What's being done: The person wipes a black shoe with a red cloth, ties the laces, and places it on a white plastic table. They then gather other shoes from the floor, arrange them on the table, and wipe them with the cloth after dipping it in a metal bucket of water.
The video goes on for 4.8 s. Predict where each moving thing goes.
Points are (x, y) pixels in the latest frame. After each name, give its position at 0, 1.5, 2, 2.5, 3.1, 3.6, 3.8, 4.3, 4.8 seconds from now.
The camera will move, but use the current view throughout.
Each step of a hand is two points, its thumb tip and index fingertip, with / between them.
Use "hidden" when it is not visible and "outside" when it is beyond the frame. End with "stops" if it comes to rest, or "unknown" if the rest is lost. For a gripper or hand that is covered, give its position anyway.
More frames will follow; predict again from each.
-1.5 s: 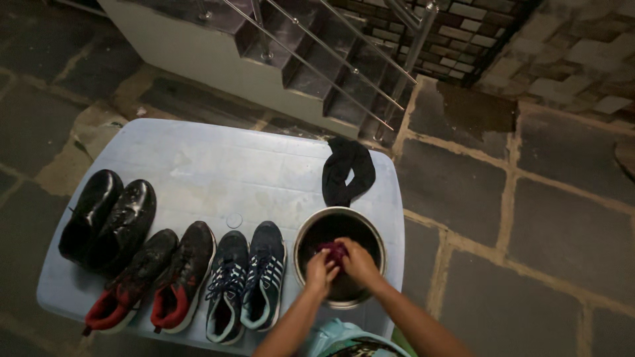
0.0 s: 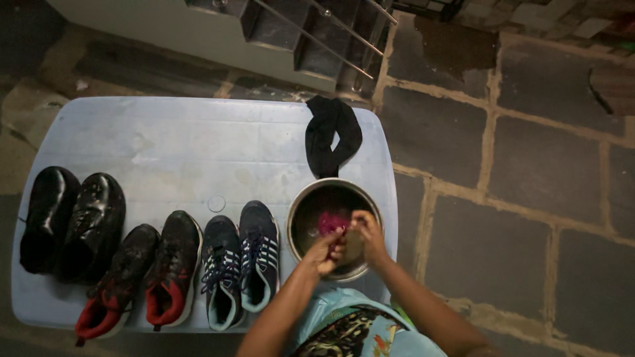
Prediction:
red cloth: (332, 224) (351, 236) hidden hidden (362, 245) (351, 223) (348, 216) (341, 202) (323, 216)
left hand: (337, 230)/(340, 235) (351, 251)/(349, 251) (352, 236)/(351, 238) (339, 219)/(352, 224) (370, 249)/(359, 255) (356, 225)/(353, 223) (351, 225)/(350, 221) (346, 212)/(345, 207) (314, 230)/(307, 212)
right hand: (353, 221)/(351, 215) (344, 212)/(324, 208) (330, 214)/(321, 213) (339, 214)/(342, 194) (354, 207)/(334, 200) (340, 196)/(331, 190) (350, 193)/(343, 184) (352, 205)/(350, 198) (336, 232)/(335, 214)

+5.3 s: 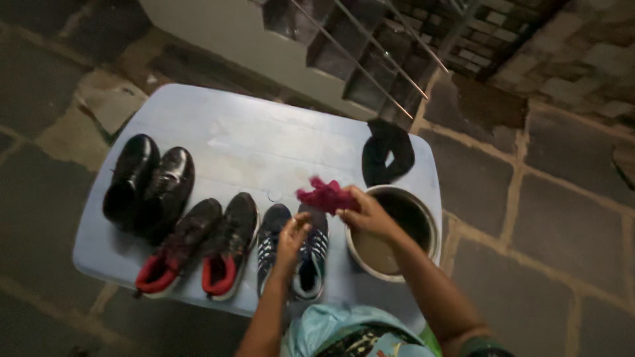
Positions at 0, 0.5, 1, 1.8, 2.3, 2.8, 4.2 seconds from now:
red cloth: (325, 197) (329, 220) (351, 254) (280, 232) (274, 235) (273, 230) (283, 224)
left hand: (308, 225)/(308, 213) (331, 239)/(318, 220) (344, 267)/(327, 239) (265, 251)/(259, 223) (259, 250)/(255, 221) (261, 241)/(259, 215) (263, 237)/(259, 214)
right hand: (342, 215)/(338, 198) (343, 226)/(341, 219) (368, 257)/(367, 241) (299, 244)/(299, 216) (286, 244)/(288, 215) (281, 239)/(286, 208) (300, 228)/(307, 201)

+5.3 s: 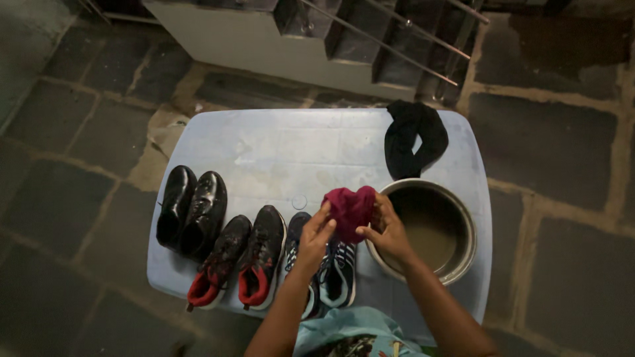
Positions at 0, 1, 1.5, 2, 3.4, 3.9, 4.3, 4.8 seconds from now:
red cloth: (349, 210) (348, 214) (343, 220) (348, 225) (332, 231) (327, 263) (314, 230) (322, 235)
black and red sneaker: (219, 261) (219, 261) (219, 261) (219, 261) (249, 255) (246, 257) (249, 239) (221, 238)
black and red sneaker: (262, 256) (262, 256) (262, 256) (262, 256) (262, 256) (298, 258) (307, 236) (311, 233)
left hand: (333, 222)/(330, 204) (337, 221)/(340, 206) (330, 216)/(337, 201) (300, 235)/(299, 234) (258, 248)/(254, 234) (260, 273)/(269, 256) (277, 252)/(277, 235) (252, 257)/(248, 249)
right hand: (356, 231)/(365, 193) (344, 240)/(364, 204) (347, 234)/(361, 207) (351, 238)/(368, 212) (330, 245)/(341, 216) (307, 274)/(300, 244) (309, 248)/(319, 218) (322, 249)/(325, 221)

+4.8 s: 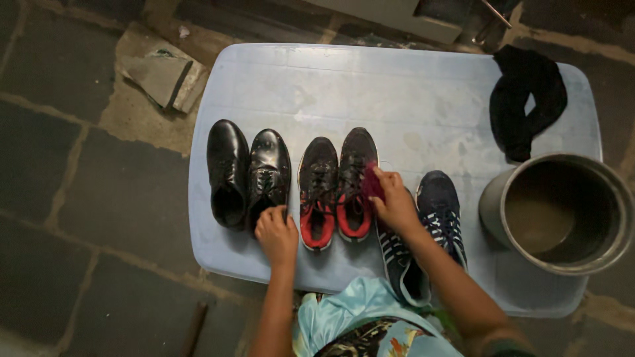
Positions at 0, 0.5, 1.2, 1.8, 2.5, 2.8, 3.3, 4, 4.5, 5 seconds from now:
red cloth: (372, 182) (360, 177) (356, 179) (393, 140) (413, 117) (399, 147) (403, 145) (420, 142) (423, 149) (435, 154)
black leather shoe: (269, 177) (269, 177) (258, 184) (310, 140) (392, 143) (397, 153) (401, 158) (410, 186) (404, 189) (410, 194)
left hand: (289, 217)/(284, 208) (298, 212)/(297, 206) (292, 219)/(266, 213) (312, 192)/(288, 173) (365, 163)/(357, 137) (366, 172)/(358, 146) (367, 180)/(361, 159) (377, 197)/(380, 175) (368, 197)/(378, 178) (366, 206)/(371, 193)
right hand: (373, 198)/(376, 167) (365, 195)/(362, 168) (364, 190)/(360, 160) (402, 148)/(409, 113) (412, 130)/(418, 105) (398, 173)/(385, 156) (397, 170)/(384, 165) (421, 137)/(417, 123) (428, 140)/(427, 126) (405, 164)/(395, 151)

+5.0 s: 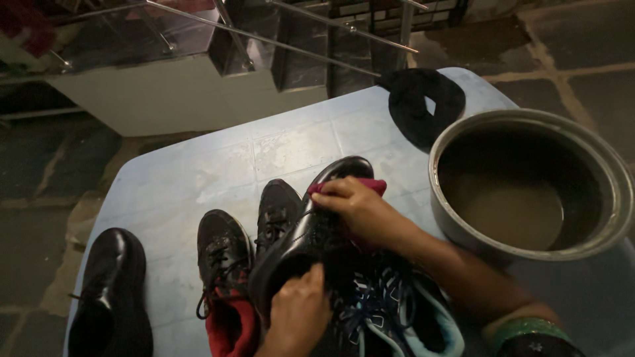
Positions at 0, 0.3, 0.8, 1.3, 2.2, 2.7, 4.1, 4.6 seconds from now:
red cloth: (363, 186) (367, 245) (345, 207) (330, 216) (288, 237) hidden (431, 248) (413, 258)
black leather shoe: (310, 233) (308, 234) (253, 248) (143, 269) (106, 304) (173, 244) (261, 231) (275, 233)
black and red sneaker: (227, 282) (227, 282) (227, 282) (227, 282) (189, 268) (181, 250) stops
black and red sneaker: (277, 214) (277, 214) (277, 214) (259, 252) (250, 243) (249, 204) stops
navy striped sneaker: (359, 317) (359, 317) (359, 317) (359, 317) (359, 317) (350, 296) (326, 179) (326, 179)
navy striped sneaker: (417, 302) (417, 302) (417, 302) (417, 302) (417, 302) (417, 302) (380, 206) (373, 161)
left hand: (317, 293)/(318, 271) (312, 298)/(310, 259) (252, 283)/(246, 255) (126, 331)/(105, 323) (102, 347)/(63, 339) (157, 283)/(144, 263) (250, 254)/(258, 234) (260, 254)/(264, 234)
right hand: (333, 212)/(310, 196) (355, 228)/(351, 232) (350, 188)/(332, 179) (288, 281)/(248, 263) (253, 290)/(206, 304) (337, 216)/(325, 216) (383, 181)/(380, 177) (360, 180)/(363, 158)

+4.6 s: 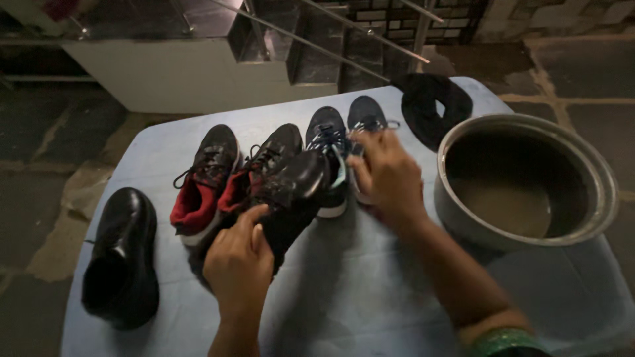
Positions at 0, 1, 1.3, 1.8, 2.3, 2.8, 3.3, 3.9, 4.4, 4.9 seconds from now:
red cloth: (401, 244) (372, 261) (358, 243) (336, 233) (361, 288) (361, 300) (362, 298) (348, 283) (352, 238) (359, 249)
black leather shoe: (273, 208) (299, 240) (299, 245) (279, 254) (278, 263) (286, 266) (281, 271) (285, 278) (294, 260) (304, 258)
navy striped sneaker: (368, 139) (368, 158) stops
left hand: (258, 227)/(262, 208) (319, 270)/(300, 274) (323, 290)/(298, 270) (307, 294)/(284, 288) (296, 294)/(288, 282) (296, 308)/(283, 280) (270, 330)/(281, 309) (312, 322)/(315, 320) (276, 301)/(250, 254) (293, 280)/(291, 261)
right hand: (354, 165)/(358, 145) (360, 194)/(361, 205) (362, 219)/(357, 202) (312, 258)/(293, 244) (302, 248)/(286, 233) (319, 258)/(300, 241) (328, 257)/(306, 247) (327, 269)/(305, 259) (330, 271)/(308, 264) (328, 235)/(308, 229)

